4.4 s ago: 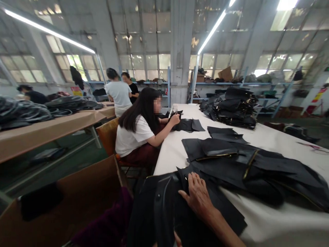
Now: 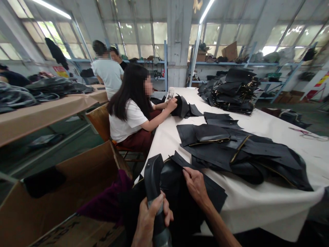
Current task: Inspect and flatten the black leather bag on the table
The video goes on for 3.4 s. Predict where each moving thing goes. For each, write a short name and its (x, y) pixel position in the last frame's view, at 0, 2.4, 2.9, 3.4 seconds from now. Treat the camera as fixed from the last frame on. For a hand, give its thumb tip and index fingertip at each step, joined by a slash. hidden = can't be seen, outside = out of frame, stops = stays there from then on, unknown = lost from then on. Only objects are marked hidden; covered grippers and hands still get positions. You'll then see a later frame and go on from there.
black leather bag panel: (182, 192) (180, 137) (182, 141) (181, 145)
right hand: (184, 170)/(182, 176) (173, 139)/(166, 153) (166, 153)/(162, 158) (168, 161)/(164, 170)

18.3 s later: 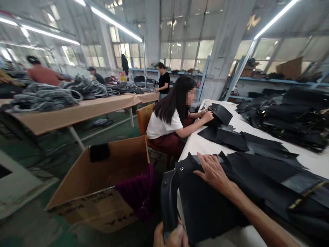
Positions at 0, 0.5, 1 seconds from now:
black handheld heat tool: hidden (172, 200) (179, 190)
right hand: (196, 170)/(197, 158) (195, 173)/(195, 167) (200, 176)/(196, 169)

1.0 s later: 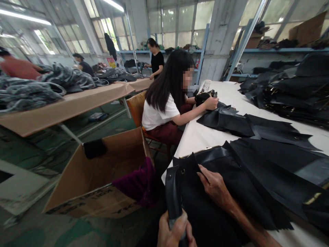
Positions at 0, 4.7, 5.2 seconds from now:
black handheld heat tool: (174, 196) (193, 206) (192, 205)
left hand: (183, 205)/(182, 213) (200, 181)/(206, 186) unknown

